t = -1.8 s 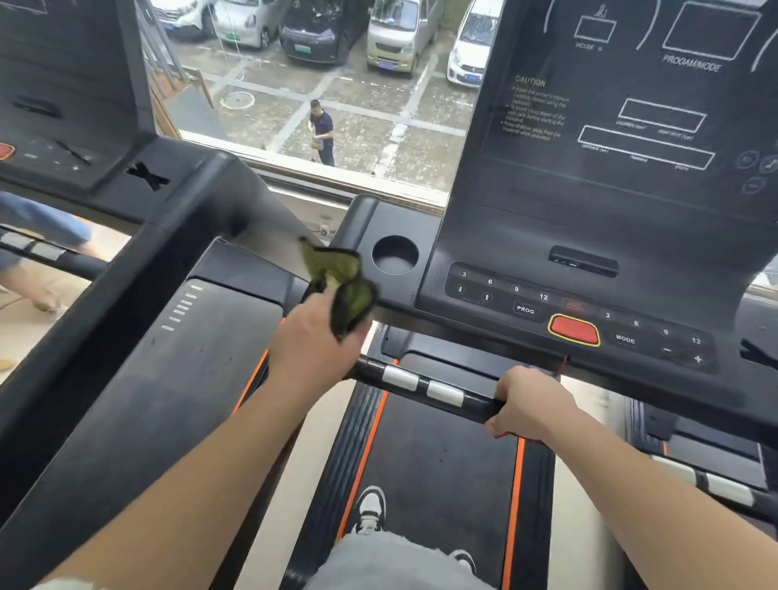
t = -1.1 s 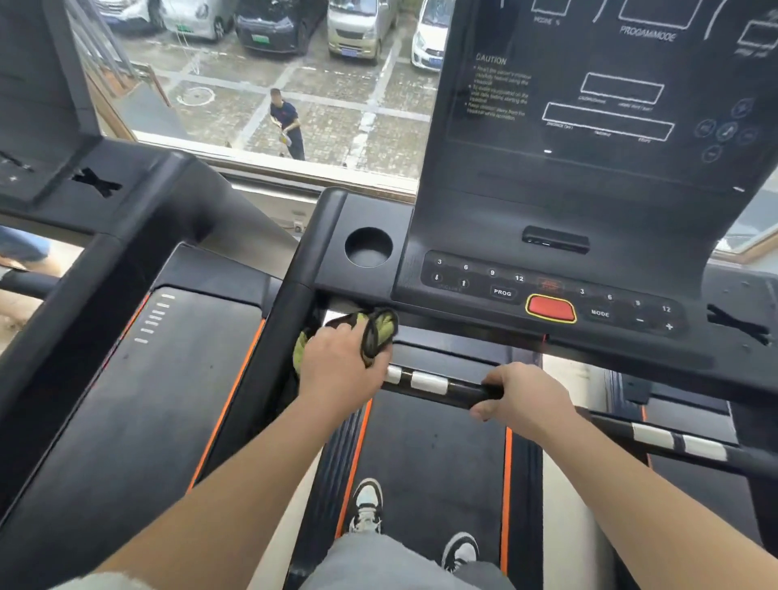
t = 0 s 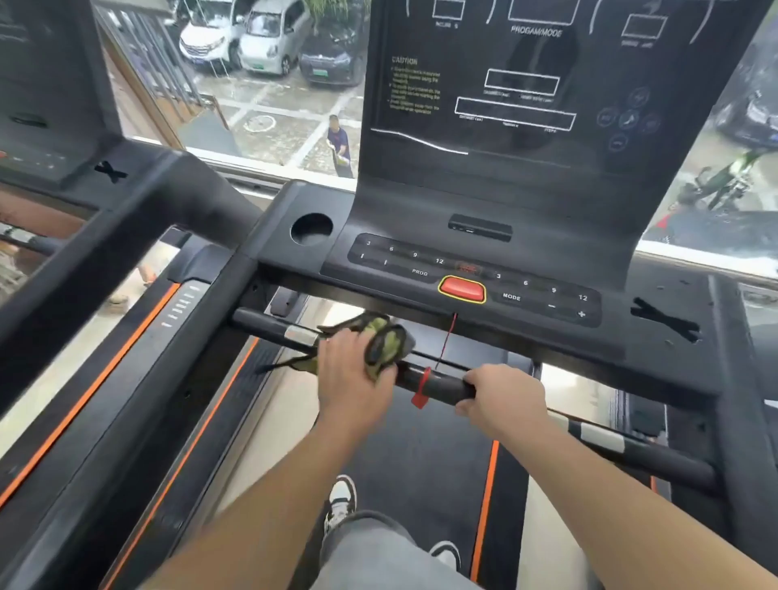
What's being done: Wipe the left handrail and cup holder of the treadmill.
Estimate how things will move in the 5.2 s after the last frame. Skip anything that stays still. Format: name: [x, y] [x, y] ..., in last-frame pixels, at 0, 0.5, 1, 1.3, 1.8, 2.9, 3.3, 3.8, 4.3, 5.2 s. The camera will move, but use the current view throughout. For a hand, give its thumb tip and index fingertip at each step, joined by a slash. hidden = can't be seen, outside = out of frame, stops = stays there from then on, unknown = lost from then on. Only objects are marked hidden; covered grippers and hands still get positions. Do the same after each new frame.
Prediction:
green and gray cleaning cloth: [374, 342] [408, 353] [441, 374] [415, 390] [379, 344] [417, 399] [349, 369] [414, 426] [411, 419] [472, 397]
left hand: [387, 368]/[374, 344] [419, 394]/[408, 356] [424, 415]/[427, 384] [400, 360]/[404, 347] [412, 354]/[398, 330] [407, 402]/[399, 383] [337, 359]/[335, 361] [393, 391]/[395, 392] [399, 386]/[394, 376] [526, 429]/[532, 416]
right hand: [460, 395]/[465, 388] [459, 394]/[465, 390] [473, 397]/[471, 394] [457, 397]/[463, 388] [457, 396]/[460, 387] [456, 396]/[462, 388] [457, 395]/[464, 391] [457, 399]/[467, 393] [524, 429]/[528, 413] [535, 425]/[544, 416]

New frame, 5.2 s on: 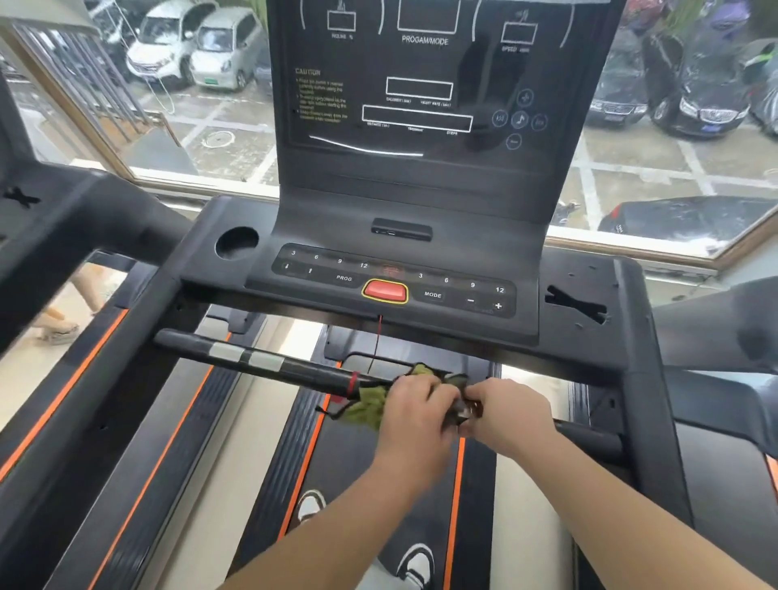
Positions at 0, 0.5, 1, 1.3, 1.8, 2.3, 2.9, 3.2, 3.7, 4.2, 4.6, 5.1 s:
green and gray cleaning cloth: [395, 397] [408, 398] [377, 375] [399, 393] [435, 401] [409, 396] [459, 410] [494, 417] [470, 412] [537, 428] [571, 435] [583, 450]
left hand: [446, 423]/[453, 409] [447, 435]/[458, 416] [387, 372]/[381, 339] [390, 415]/[395, 355] [415, 416]/[427, 372] [389, 392]/[391, 343] [441, 428]/[464, 385] [481, 444]/[496, 405] [450, 439]/[468, 397] [507, 452]/[535, 412] [548, 451]/[569, 411] [570, 453]/[588, 417]
right hand: [459, 417]/[468, 408] [468, 416]/[472, 410] [460, 419]/[467, 410] [459, 416]/[463, 406] [465, 416]/[470, 412] [465, 420]/[464, 395] [545, 438]/[540, 425] [549, 440]/[551, 431] [552, 438]/[562, 434] [641, 457]/[668, 465] [645, 457]/[670, 464] [647, 456]/[671, 469]

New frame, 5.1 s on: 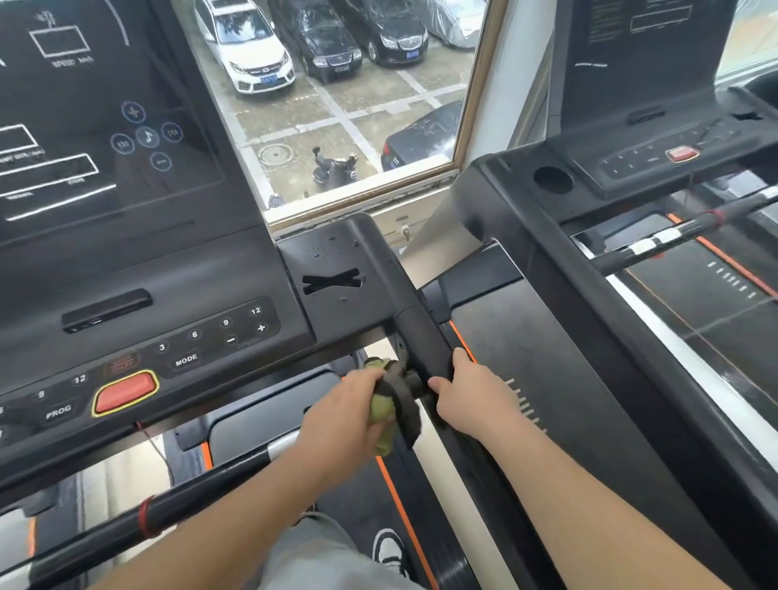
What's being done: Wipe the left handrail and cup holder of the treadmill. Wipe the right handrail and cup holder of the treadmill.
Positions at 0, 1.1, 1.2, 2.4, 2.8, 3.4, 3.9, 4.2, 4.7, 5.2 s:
green and gray cleaning cloth: [394, 406] [385, 408] [385, 408] [254, 464] [356, 410] [225, 514] [328, 481] [410, 448] [352, 365] [335, 250]
right hand: [437, 376]/[455, 373] [437, 376]/[454, 368] [437, 378]/[454, 371] [410, 406]/[395, 371] [401, 412]/[389, 391] [372, 408]/[379, 404] [410, 426]/[374, 386] [433, 387]/[409, 367] [400, 322]/[409, 300] [398, 298]/[414, 279]

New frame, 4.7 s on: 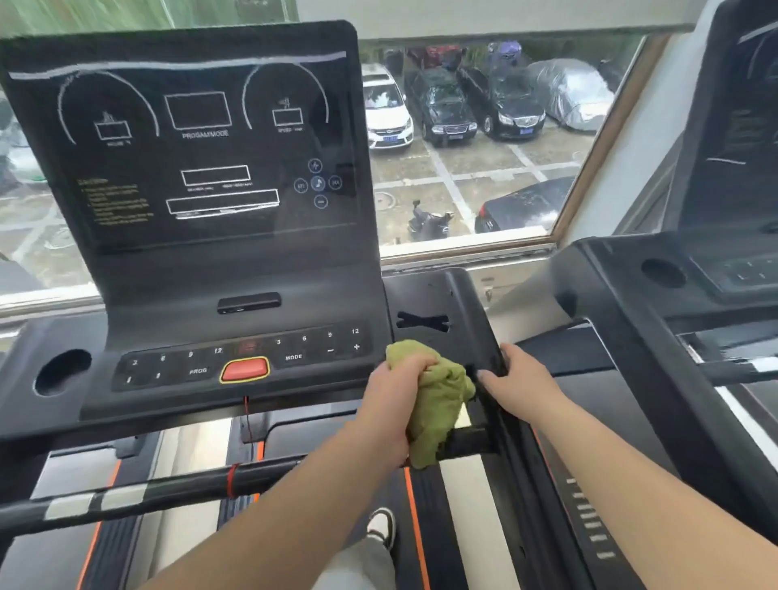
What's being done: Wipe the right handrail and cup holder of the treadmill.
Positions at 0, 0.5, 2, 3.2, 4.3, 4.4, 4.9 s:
green and gray cleaning cloth: [434, 395] [432, 295] [434, 326] [456, 266] [442, 271] [430, 285] [441, 315]
left hand: [441, 363]/[445, 373] [462, 329]/[434, 292] [444, 325]/[436, 317] [446, 281]/[448, 265] [432, 287]/[428, 278] [434, 308]/[434, 293] [442, 284]/[429, 264]
right hand: [480, 372]/[491, 354] [480, 351]/[497, 337] [473, 343]/[492, 332] [474, 343]/[497, 349] [473, 344]/[494, 357] stops

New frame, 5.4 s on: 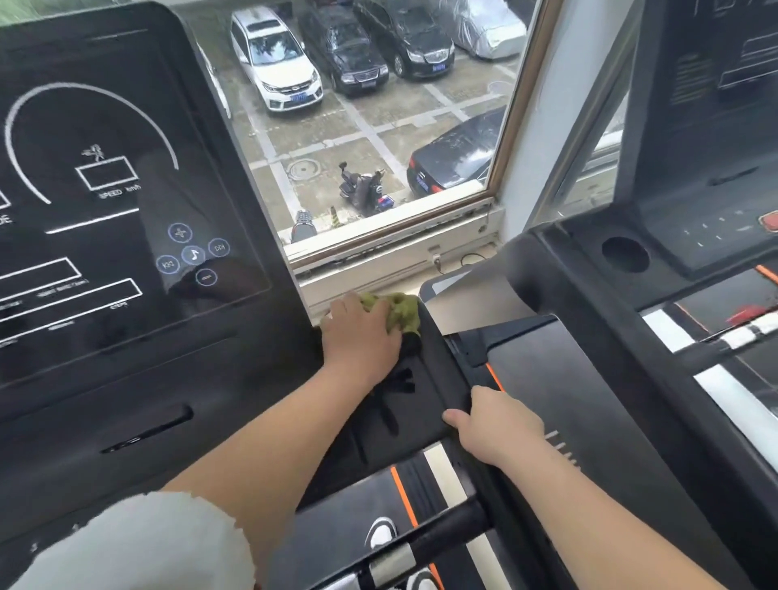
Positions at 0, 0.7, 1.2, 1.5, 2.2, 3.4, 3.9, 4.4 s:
green and gray cleaning cloth: [395, 316] [406, 400] [404, 448] [393, 313] [465, 345] [489, 473] [545, 526] [565, 554]
left hand: [391, 324]/[379, 311] [395, 388]/[383, 379] [404, 446]/[393, 436] [397, 332]/[385, 316] [471, 345]/[467, 331] [458, 481]/[473, 469] [508, 535]/[528, 517] [535, 555]/[557, 520]
right hand: [449, 405]/[473, 412] [448, 407]/[474, 411] [447, 407]/[476, 406] [446, 407]/[473, 406] [475, 425]/[504, 444] [526, 587]/[559, 569] [516, 581]/[546, 564] outside

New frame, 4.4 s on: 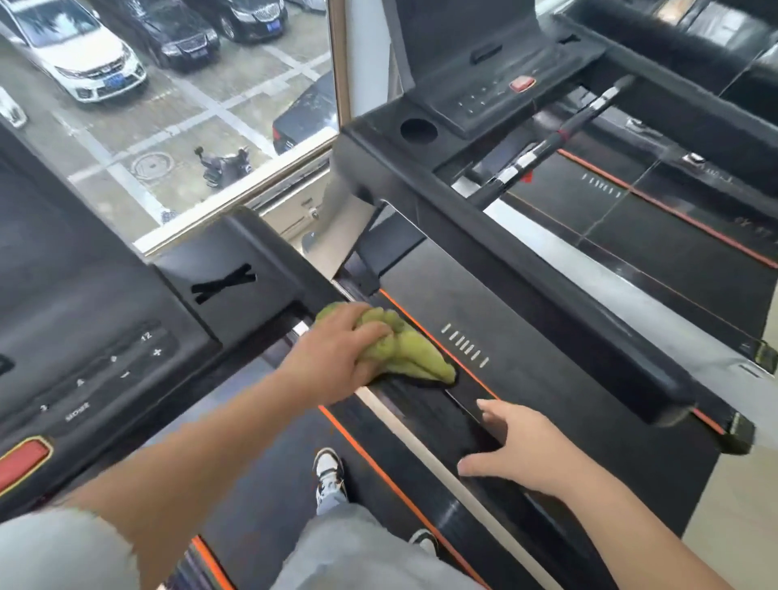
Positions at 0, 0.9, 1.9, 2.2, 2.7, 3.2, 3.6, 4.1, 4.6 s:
green and gray cleaning cloth: [395, 348] [445, 375] [577, 495] [559, 499] [555, 504] [565, 497] [481, 451] [419, 420] [456, 468]
left hand: [373, 357]/[386, 328] [423, 381]/[425, 355] [587, 538]/[585, 505] [571, 494]/[555, 456] [567, 481]/[545, 459] [551, 498]/[555, 462] [502, 467]/[475, 428] [423, 449]/[399, 447] [459, 489]/[441, 487]
right hand: [454, 474]/[471, 405] [503, 518]/[527, 493] outside/[613, 589] outside/[661, 577] [731, 565]/[677, 567] [679, 482]/[635, 490] [508, 417]/[498, 429] [457, 402]/[451, 412] [533, 457]/[526, 465]

